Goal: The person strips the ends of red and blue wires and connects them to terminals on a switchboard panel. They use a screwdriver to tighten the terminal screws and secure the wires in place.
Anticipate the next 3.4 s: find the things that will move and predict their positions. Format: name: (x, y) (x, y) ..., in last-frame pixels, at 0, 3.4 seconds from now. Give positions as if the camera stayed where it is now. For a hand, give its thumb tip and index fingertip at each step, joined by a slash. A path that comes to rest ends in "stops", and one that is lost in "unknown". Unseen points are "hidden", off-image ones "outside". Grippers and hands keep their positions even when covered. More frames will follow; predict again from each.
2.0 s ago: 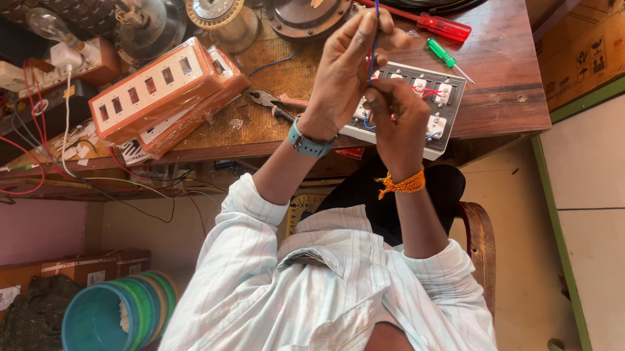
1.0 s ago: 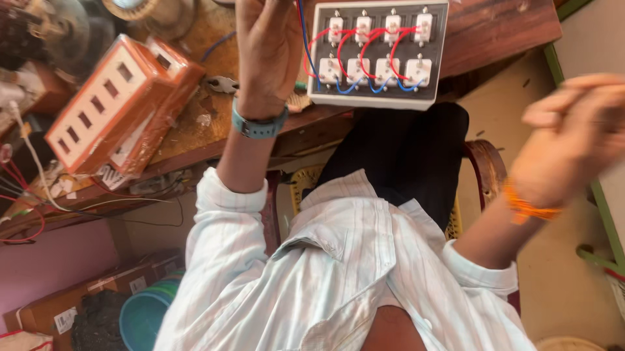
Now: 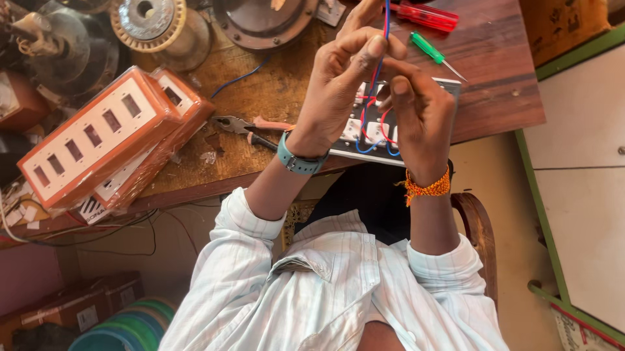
pink-handled pliers: (256, 131) (427, 121)
right hand: (396, 79)/(382, 61) (434, 106)/(394, 83)

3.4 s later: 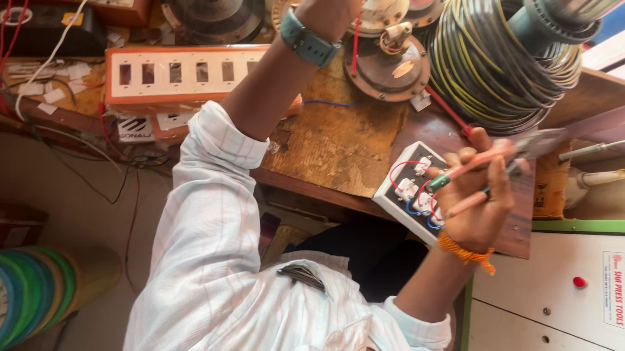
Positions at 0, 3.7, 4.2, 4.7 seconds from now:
blue wire piece: hidden hidden (405, 114) (451, 301)
long red wire: hidden hidden (442, 112) (417, 108)
pink-handled pliers: (493, 166) (359, 125) stops
right hand: (499, 161)/(478, 137) (410, 112)/(407, 110) (396, 117)/(394, 111) (442, 307)/(435, 299)

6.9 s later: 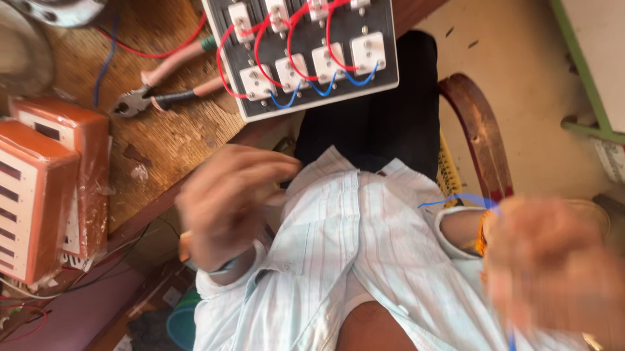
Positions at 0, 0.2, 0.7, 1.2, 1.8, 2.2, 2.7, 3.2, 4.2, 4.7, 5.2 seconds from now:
blue wire piece: (493, 209) (435, 150) (391, 126) (387, 125) (386, 127) (379, 135) (374, 141) (386, 113) (367, 177) (344, 183) (352, 179)
left hand: (280, 183)/(277, 163) (375, 194)/(372, 143) (384, 122)/(376, 130) (380, 125)/(374, 126) (374, 127)/(369, 130) (369, 136)/(364, 136) (366, 141)/(367, 132) (360, 131)/(349, 140) (303, 159)/(300, 136) (331, 159)/(340, 151) (247, 120)/(239, 126)
right hand: (456, 253)/(492, 263) (420, 142)/(444, 150) (387, 123)/(405, 124) (381, 125)/(395, 113) (378, 133)/(391, 117) (373, 138)/(386, 124) (378, 140)/(389, 132) (352, 139)/(370, 134) (378, 166)/(381, 155) (340, 157)/(357, 152) (360, 175)/(367, 174)

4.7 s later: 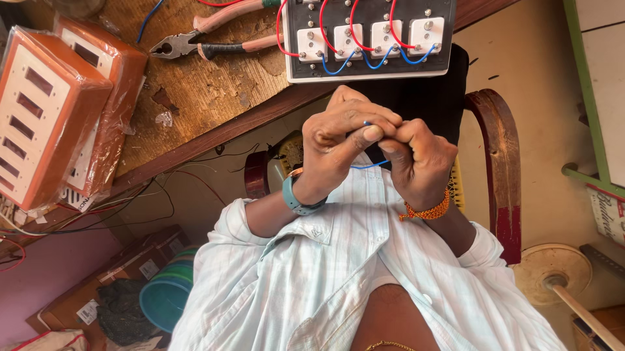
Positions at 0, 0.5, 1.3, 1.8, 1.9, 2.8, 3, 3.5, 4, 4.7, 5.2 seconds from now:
blue wire piece: (381, 162) (386, 162) (441, 232) (482, 236) (486, 225) hidden hidden (389, 119) hidden hidden hidden
left hand: (380, 132)/(387, 128) (293, 89)/(283, 94) (357, 176)/(354, 164) (365, 174)/(363, 158) (364, 176)/(362, 159) (398, 119)/(383, 118) (388, 121)/(381, 119) (382, 124)/(378, 118) (395, 126)/(390, 111) (318, 54)/(310, 40) (416, 46)/(427, 26)
right hand: (382, 138)/(395, 139) (398, 157)/(400, 163) (473, 325)/(508, 323) (471, 284)/(527, 322) (486, 283)/(510, 321) (389, 121)/(412, 120) (389, 124)/(408, 118) (387, 123)/(402, 110) (399, 117)/(411, 111) (431, 97)/(432, 99) (432, 107)/(429, 105)

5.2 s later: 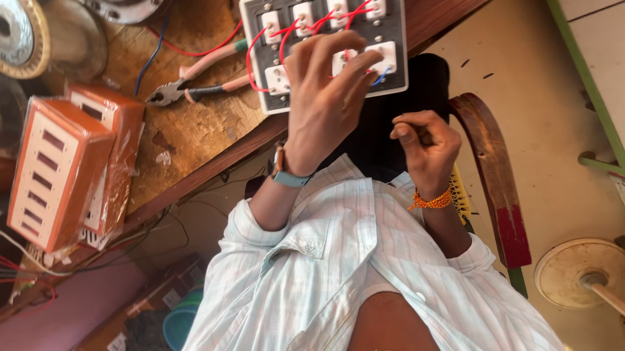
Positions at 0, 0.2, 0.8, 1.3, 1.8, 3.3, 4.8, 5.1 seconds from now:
blue wire piece: hidden hidden hidden (395, 120) hidden hidden (358, 121) hidden
left hand: (372, 75)/(375, 58) (378, 68)/(391, 56) (384, 60)/(376, 47) (380, 139)/(380, 121) (390, 136)/(397, 111) (370, 128)/(372, 122) (340, 113)/(346, 105) (397, 70)/(388, 51)
right hand: (400, 124)/(400, 122) (406, 123)/(407, 120) (404, 126)/(402, 123) (395, 124)/(396, 117) (400, 120)/(401, 121) (379, 131)/(407, 98) unknown

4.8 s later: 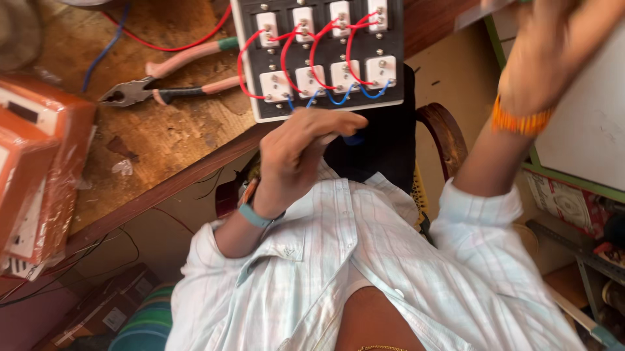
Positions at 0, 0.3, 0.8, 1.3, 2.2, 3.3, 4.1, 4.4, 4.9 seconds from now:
blue wire piece: (353, 138) hidden hidden hidden hidden hidden hidden (385, 110) (390, 116)
green screwdriver: hidden (483, 70) (457, 79) (436, 81) (390, 84) (401, 83) (382, 155) (432, 132) (437, 133)
left hand: (334, 130)/(343, 123) (388, 88)/(380, 69) (386, 86)/(383, 78) (375, 91)/(375, 77) (376, 86)/(376, 74) (381, 89)/(378, 78) (323, 135)/(313, 81) (364, 130)/(351, 71) (382, 123)/(380, 114)

